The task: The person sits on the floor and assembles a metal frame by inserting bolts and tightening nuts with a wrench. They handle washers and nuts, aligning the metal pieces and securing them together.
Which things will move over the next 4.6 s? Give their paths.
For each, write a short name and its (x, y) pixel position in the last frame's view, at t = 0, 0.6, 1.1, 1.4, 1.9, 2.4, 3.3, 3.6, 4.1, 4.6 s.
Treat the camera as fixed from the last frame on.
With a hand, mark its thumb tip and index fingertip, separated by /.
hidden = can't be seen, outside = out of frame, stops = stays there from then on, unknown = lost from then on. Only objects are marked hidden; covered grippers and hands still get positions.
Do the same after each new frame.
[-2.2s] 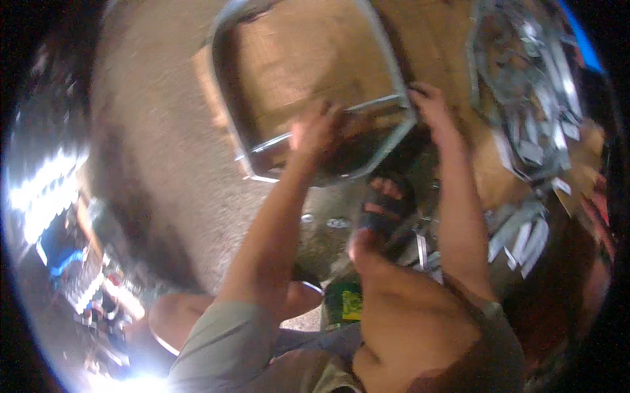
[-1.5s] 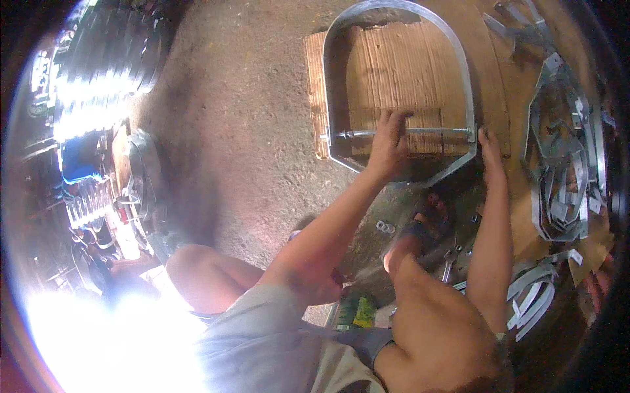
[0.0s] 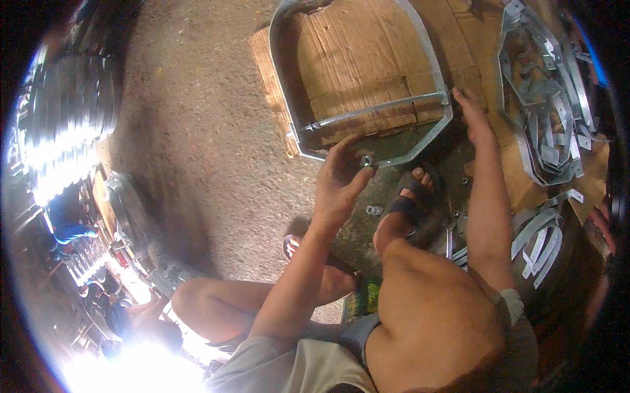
small steel hex nut: (367, 160) (281, 140) (287, 134) (287, 135) (289, 134) (290, 134) (289, 135) (289, 135) (292, 137) (297, 132)
left hand: (371, 169)/(358, 138) (285, 142)/(283, 137) (286, 136)/(287, 130) (287, 135)/(286, 129) (288, 135)/(288, 129) (287, 133)/(289, 128) (286, 131)/(292, 133) (282, 134)/(286, 129) (281, 132)/(284, 130) (295, 127)/(296, 127)
right hand: (454, 88)/(460, 87) (346, 111)/(356, 94) (345, 120)/(359, 106) (345, 121)/(359, 107) (346, 121)/(360, 107) (345, 121)/(359, 106) (346, 121)/(358, 105) (344, 121)/(357, 106) (347, 120)/(358, 104) (351, 116)/(363, 98)

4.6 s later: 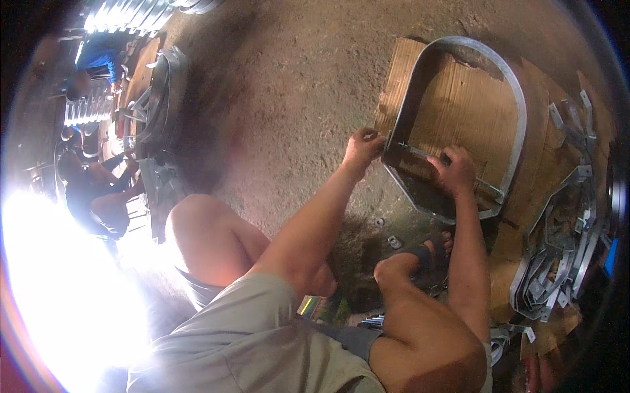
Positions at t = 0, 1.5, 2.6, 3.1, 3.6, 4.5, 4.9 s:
left hand: (383, 134)/(380, 133) (369, 133)/(365, 133) (373, 138)/(366, 135) stops
right hand: (430, 159)/(445, 152) (403, 148)/(413, 131) (407, 139)/(417, 123) (407, 138)/(417, 122) (408, 139)/(417, 125) (403, 142)/(416, 123) (403, 137)/(417, 122)

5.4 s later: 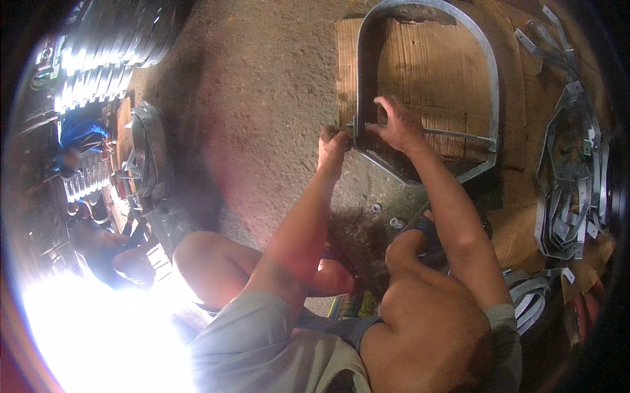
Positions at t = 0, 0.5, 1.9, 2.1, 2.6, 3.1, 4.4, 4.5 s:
D-shaped metal frame with threaded rod: (426, 91) (427, 90) (431, 93) (426, 92) (440, 101) (427, 98) stops
left hand: (346, 132)/(344, 128) (346, 131)/(344, 127) (347, 129)/(345, 125) (345, 130)/(343, 127) (344, 128)/(345, 127) (344, 119)/(348, 122) (485, 146)/(479, 141) (484, 145)/(478, 139)
right hand: (373, 121)/(383, 99) (372, 118)/(383, 94) (371, 115)/(387, 90) (367, 127)/(381, 95) (371, 121)/(384, 95) (361, 128)/(378, 98) (495, 139)/(490, 138) (493, 137)/(484, 135)

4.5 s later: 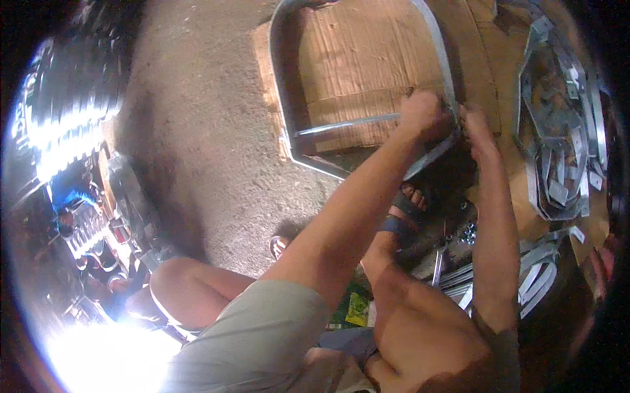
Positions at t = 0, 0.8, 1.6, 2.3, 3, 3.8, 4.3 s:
D-shaped metal frame with threaded rod: (363, 84) (359, 76) (180, 77) (349, 179) (497, 242) hidden (584, 312)
brown corrugated cardboard sheet: (337, 77) (337, 77) (352, 101) (353, 141) (341, 153) (342, 126) (325, 128)
left hand: (443, 116)/(436, 110) (296, 183)/(281, 172) (350, 166)/(353, 157) (343, 187)/(332, 176) (342, 165)/(318, 162) (289, 162)/(285, 149) (272, 157)/(264, 145)
right hand: (454, 102)/(445, 103) (371, 181)/(373, 174) (127, 34)/outside (566, 232)/(569, 208) unknown

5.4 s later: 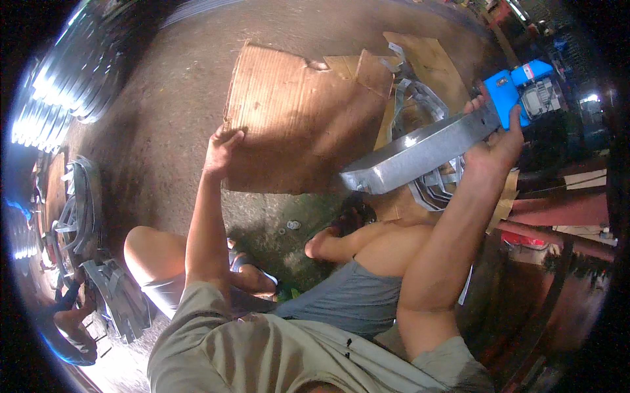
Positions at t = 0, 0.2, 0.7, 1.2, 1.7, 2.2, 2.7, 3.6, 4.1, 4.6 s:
D-shaped metal frame with threaded rod: (421, 150) (427, 152) (382, 109) (307, 111) (318, 137) (300, 143) stops
brown corrugated cardboard sheet: (300, 123) (286, 150) (289, 162) stops
steel open-ended wrench: hidden hidden hidden hidden hidden hidden hidden hidden (366, 274) (356, 261)
left hand: (242, 132)/(243, 126) (250, 148)/(248, 141) (256, 183)/(238, 186) (243, 133)/(271, 138) (277, 174)/(253, 174) (271, 195)/(256, 177) (258, 192)/(252, 172) (289, 226)/(286, 214) (214, 163)/(207, 159) (152, 148)/(150, 145)
right hand: (518, 109)/(497, 94) (518, 110)/(497, 96) (460, 44)/(426, 42) (367, 121)/(346, 116) (343, 186)/(347, 186) (334, 184)/(353, 173) (329, 204)/(334, 202) (417, 107)/(419, 112) (418, 220)/(418, 220) (351, 266)/(354, 262)

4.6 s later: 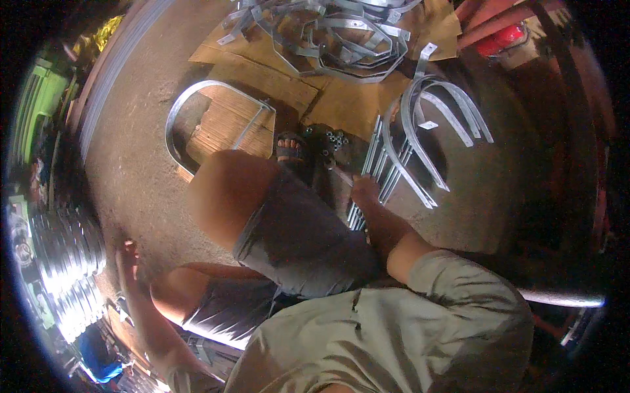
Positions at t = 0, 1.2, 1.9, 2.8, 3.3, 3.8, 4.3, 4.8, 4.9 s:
steel open-ended wrench: (349, 180) (399, 104) hidden hidden (198, 166) (224, 166) (214, 168) (209, 178) (198, 183)
left hand: (137, 241)/(136, 240) (166, 215)/(165, 221) (168, 222)/(166, 221) (166, 222)/(165, 218) (214, 195)/(215, 197) (217, 187)/(222, 188) (219, 184)/(221, 185) stops
right hand: (354, 187)/(355, 181) (400, 111)/(400, 116) (414, 101)/(409, 107) unknown

